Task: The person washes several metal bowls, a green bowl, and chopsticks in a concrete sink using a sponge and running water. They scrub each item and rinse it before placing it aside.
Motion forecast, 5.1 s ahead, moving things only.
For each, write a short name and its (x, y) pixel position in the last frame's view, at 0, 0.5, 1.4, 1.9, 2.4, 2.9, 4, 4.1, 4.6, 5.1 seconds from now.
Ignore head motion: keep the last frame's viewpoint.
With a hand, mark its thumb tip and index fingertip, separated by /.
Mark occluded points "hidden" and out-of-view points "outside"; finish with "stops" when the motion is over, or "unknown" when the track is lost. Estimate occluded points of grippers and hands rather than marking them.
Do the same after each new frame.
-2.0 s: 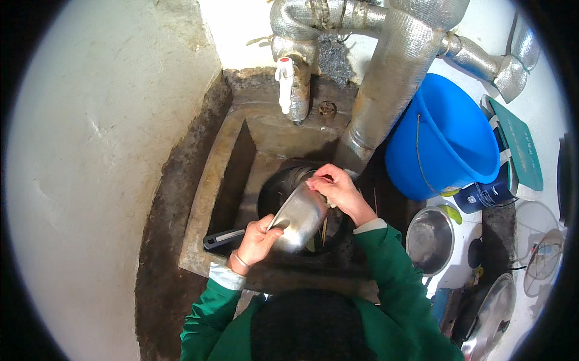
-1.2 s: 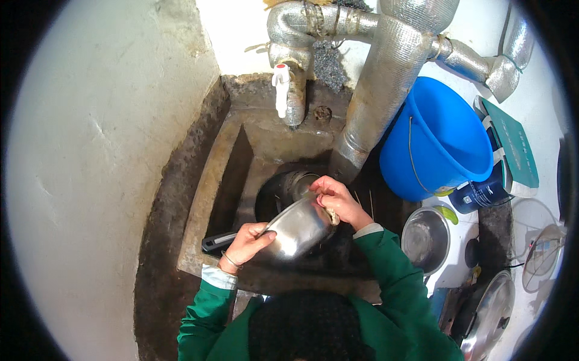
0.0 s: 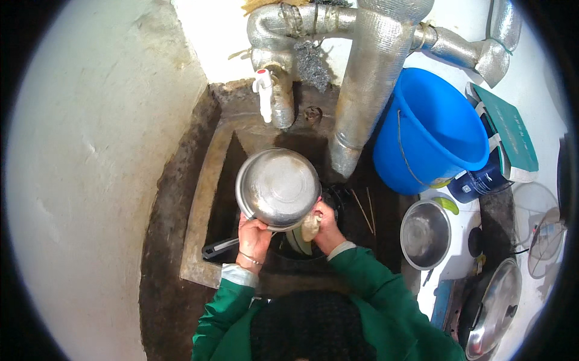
large steel bowl: (278, 189) (283, 202) (280, 200) (282, 203) (252, 194) (418, 230) (422, 233) stops
pale green bowl with blue rim: (299, 240) (299, 240) (299, 240) (299, 240) (299, 240) (311, 232) (287, 204) (288, 206) (294, 221) (296, 219)
beige dishcloth: (310, 227) (298, 218) (285, 219) (287, 184) (325, 237) (437, 276) (425, 250) (408, 242) (294, 223) (296, 205)
left hand: (265, 225)/(257, 199) (263, 217)/(277, 217) (274, 234)/(268, 216) (277, 238)/(275, 221) (248, 229)/(240, 211) (306, 234)/(304, 218) (269, 225)/(265, 211) (271, 226)/(267, 212) (283, 243)/(287, 224) (286, 241)/(284, 220)
right hand: (318, 201)/(312, 198) (301, 226)/(300, 225) (286, 214)/(287, 205) (290, 194)/(286, 188) (318, 227)/(317, 217) (438, 250)/(438, 240) (447, 218)/(453, 199) (436, 210)/(441, 191) (299, 235)/(291, 218) (297, 213)/(296, 204)

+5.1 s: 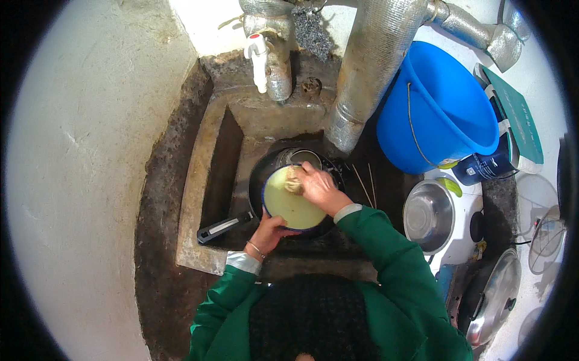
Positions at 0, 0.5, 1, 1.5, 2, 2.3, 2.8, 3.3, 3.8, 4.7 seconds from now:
pale green bowl with blue rim: (295, 199) (299, 197) (280, 192) (283, 193) (298, 198) (282, 203) (287, 201) (290, 208) (297, 218) (275, 194)
beige dishcloth: (294, 182) (278, 192) (272, 211) (296, 184) (281, 194) (286, 221) (297, 169) (289, 178) (295, 178) (305, 178)
left hand: (285, 221)/(282, 198) (286, 219)/(292, 202) (254, 199)/(264, 192) (262, 201)/(262, 188) (273, 199)/(271, 190) (263, 196)/(250, 185) (271, 206)/(276, 204) (282, 213)/(286, 208) (289, 217)/(293, 212) (241, 195)/(251, 189)
right hand: (296, 191)/(295, 181) (285, 193)/(276, 182) (280, 223)/(273, 214) (299, 195)/(291, 184) (278, 201)/(277, 190) (290, 233)/(280, 220) (298, 193)/(298, 185) (293, 192)/(292, 182) (291, 192)/(294, 187) (304, 187)/(308, 182)

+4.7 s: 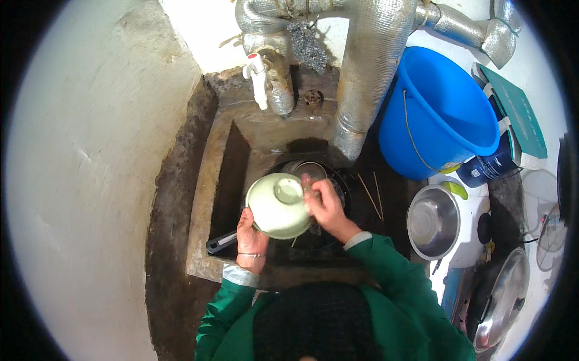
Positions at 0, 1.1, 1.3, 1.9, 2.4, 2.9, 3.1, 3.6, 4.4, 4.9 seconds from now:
pale green bowl with blue rim: (280, 206) (278, 194) (273, 199) (286, 220) (281, 198) (294, 217) (295, 216) (276, 195) (288, 202) (299, 200)
beige dishcloth: (308, 190) (305, 209) (295, 203) (285, 190) (291, 210) (284, 200) (281, 195) (305, 206) (326, 192) (322, 194)
left hand: (247, 207)/(257, 201) (264, 215)/(263, 209) (252, 211)/(254, 209) (273, 218)/(275, 217) (273, 214)/(272, 209) (283, 228)/(286, 224) (283, 227)/(287, 221) (261, 204)/(263, 196) (257, 212)/(264, 204) (261, 202)/(268, 200)
right hand: (308, 197)/(312, 193) (308, 195)/(303, 191) (303, 210)/(293, 207) (293, 211)/(284, 208) (291, 213)/(292, 208) (304, 201)/(298, 195) (291, 218)/(283, 217) (305, 206)/(303, 196) (334, 178)/(326, 179) (303, 203)/(302, 192)

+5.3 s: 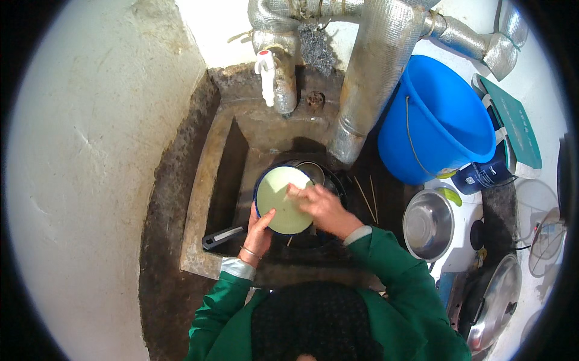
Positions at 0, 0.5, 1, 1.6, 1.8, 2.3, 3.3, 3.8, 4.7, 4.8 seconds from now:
pale green bowl with blue rim: (285, 200) (276, 196) (397, 210) (430, 227) stops
small steel bowl: (309, 175) (309, 175) (309, 175) (306, 181) (303, 183) (285, 183) (318, 211) (308, 210) (307, 220) (309, 225)
beige dishcloth: (294, 193) (306, 232) (429, 240) (443, 264) (450, 259) (294, 241) (328, 207) (305, 217) (300, 201) (298, 214)
left hand: (272, 210)/(271, 196) (262, 210)/(254, 189) (308, 206)/(313, 197) (297, 190)/(294, 193) (287, 189)/(281, 186) (273, 196)/(268, 189) (300, 222)/(296, 204) (300, 221)/(294, 207) (292, 229)/(300, 217) (295, 233)/(303, 218)
right hand: (311, 211)/(302, 205) (309, 232)/(303, 225) (433, 226)/(429, 224) (449, 250)/(447, 258) (457, 250)/(458, 255) (294, 237)/(292, 225) (330, 203)/(329, 201) (312, 234)/(302, 221) (305, 217)/(298, 199) (307, 222)/(290, 204)

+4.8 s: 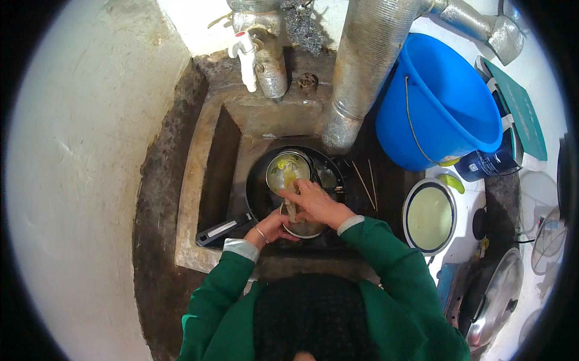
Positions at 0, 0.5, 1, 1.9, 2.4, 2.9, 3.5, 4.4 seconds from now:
small steel bowl: (302, 216) (302, 209) (294, 201) (279, 190) (296, 200) (293, 199) (288, 210) (297, 183)
beige dishcloth: (291, 203) (304, 203) (306, 197) (302, 203) (294, 195) (285, 207) (311, 186) hidden
left hand: (290, 223)/(298, 207) (286, 217)/(284, 193) (285, 210)/(279, 192) (271, 203)/(260, 184) (289, 214)/(283, 194) (282, 214)/(282, 195) (287, 219)/(287, 215) (286, 190)/(284, 178)
right hand: (302, 211)/(283, 193) (300, 194)/(302, 185) (304, 194)/(300, 185) (305, 191)/(310, 189) (298, 199)/(289, 188) (287, 223)/(282, 210) (302, 197)/(306, 188) (279, 196)/(276, 177)

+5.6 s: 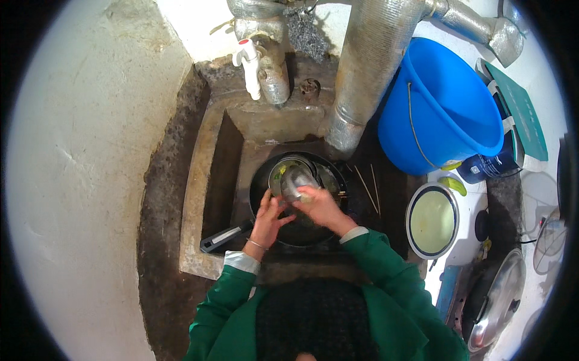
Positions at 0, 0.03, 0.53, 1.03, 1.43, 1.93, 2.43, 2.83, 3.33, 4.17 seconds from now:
small steel bowl: (299, 184) (300, 186) (290, 193) (287, 207) (292, 210) (301, 215) (299, 206) (421, 200) (432, 224) (434, 219)
small steel bowl: (289, 176) (289, 176) (289, 176) (289, 176) (289, 176) (289, 176) (289, 176) (290, 181) (292, 186) (306, 200)
beige dishcloth: (306, 198) (304, 199) (283, 216) (301, 201) (302, 214) (293, 209) (314, 225) (415, 249) (431, 262) (434, 249)
left hand: (272, 199)/(274, 193) (276, 199)/(277, 192) (278, 211)/(273, 196) (275, 215)/(274, 198) (280, 220)/(278, 203) (287, 225)/(287, 211) (279, 204)/(290, 207) (276, 191)/(269, 190) (274, 197)/(272, 187) (291, 215)/(296, 205)
right hand: (298, 203)/(297, 190) (294, 208)/(291, 194) (292, 225)/(284, 215) (304, 221)/(295, 216) (301, 220)/(297, 211) (299, 222)/(295, 217) (312, 229)/(311, 222) (420, 234)/(423, 230) (430, 249)/(438, 238) (433, 242)/(438, 231)

